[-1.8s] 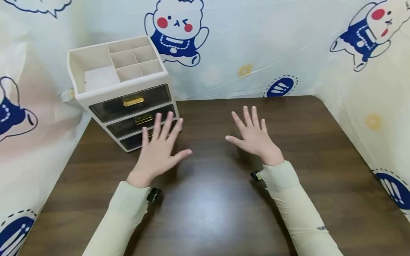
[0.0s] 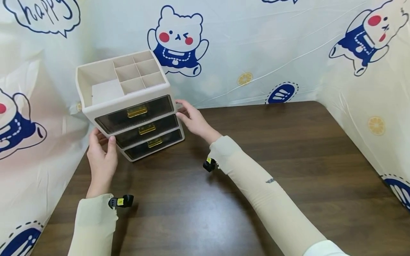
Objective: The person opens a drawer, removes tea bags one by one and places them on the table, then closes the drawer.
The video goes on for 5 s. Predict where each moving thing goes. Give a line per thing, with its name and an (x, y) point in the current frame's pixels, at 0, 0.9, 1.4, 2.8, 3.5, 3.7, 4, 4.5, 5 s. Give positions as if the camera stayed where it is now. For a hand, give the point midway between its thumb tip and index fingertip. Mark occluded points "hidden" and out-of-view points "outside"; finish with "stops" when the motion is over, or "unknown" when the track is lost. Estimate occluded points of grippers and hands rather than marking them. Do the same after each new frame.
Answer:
white plastic drawer organizer: (129, 104) (156, 107) (188, 105) (216, 100) (221, 97) stops
translucent drawer with gold handle: (136, 113) (160, 118) (189, 115) (216, 112) (221, 109) (222, 108) (222, 108) (221, 108) (222, 114)
left hand: (101, 129) (123, 131) (152, 125) (178, 120) (178, 111) (192, 108) (211, 108) (213, 106) (216, 112)
right hand: (169, 107) (192, 114) (219, 116) (244, 115) (247, 112) stops

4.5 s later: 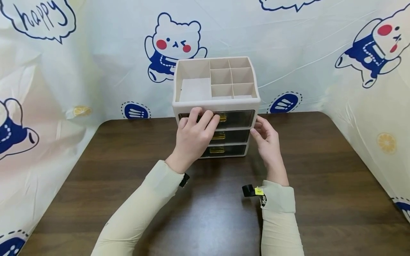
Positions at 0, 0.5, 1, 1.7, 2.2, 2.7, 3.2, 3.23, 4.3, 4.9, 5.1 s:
translucent drawer with gold handle: (217, 119) (217, 125) (217, 135) (221, 147) (217, 151) stops
black tea bag with teal label: hidden hidden (212, 141) (212, 141) (212, 141) (212, 141) (212, 141) (212, 141) (210, 138) (206, 136) (205, 129)
left hand: (208, 116) (210, 123) (211, 137) (214, 153) (210, 159) (210, 133) (211, 119) (211, 120) (203, 128) (198, 124) (196, 117)

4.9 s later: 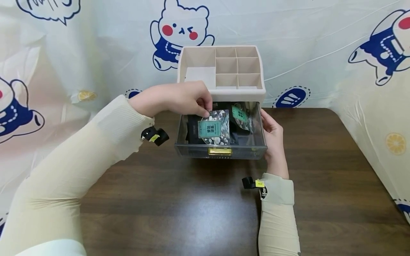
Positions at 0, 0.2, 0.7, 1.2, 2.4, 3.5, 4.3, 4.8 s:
black tea bag with teal label: (209, 128) (209, 121) (200, 107) (158, 82) (155, 137) (162, 151) stops
left hand: (202, 115) (200, 109) (188, 94) (138, 76) (140, 133) (143, 142) (154, 85) (206, 91)

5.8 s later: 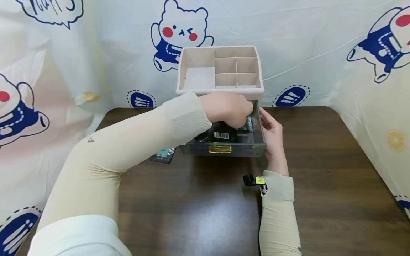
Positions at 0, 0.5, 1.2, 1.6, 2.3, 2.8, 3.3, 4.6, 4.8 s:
black tea bag with teal label: (245, 124) (239, 129) (234, 133) (233, 133) (232, 128) (222, 109) (176, 81) (156, 136) (159, 139)
left hand: (238, 119) (234, 125) (239, 131) (239, 127) (241, 113) (227, 90) (170, 58) (146, 125) (148, 129)

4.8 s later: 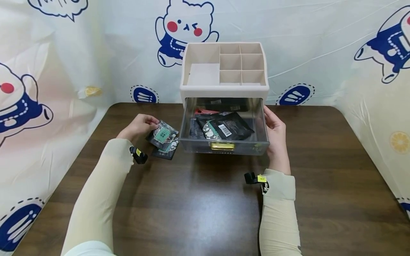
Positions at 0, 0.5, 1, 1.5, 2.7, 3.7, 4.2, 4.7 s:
black tea bag with teal label: (163, 135) (168, 142) stops
black tea bag with barcode: (231, 127) (231, 127) (231, 127) (231, 127) (237, 131) (243, 130) (242, 127) (239, 113)
left hand: (151, 125) (147, 119) (160, 81) (218, 105) (237, 128) (234, 119) (234, 120) (230, 102)

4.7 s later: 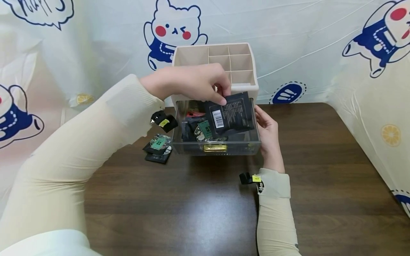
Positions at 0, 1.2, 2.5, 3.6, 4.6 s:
black tea bag with barcode: (229, 114) (134, 107) (156, 147) stops
left hand: (219, 104) (117, 107) (136, 145) (200, 93) (212, 115)

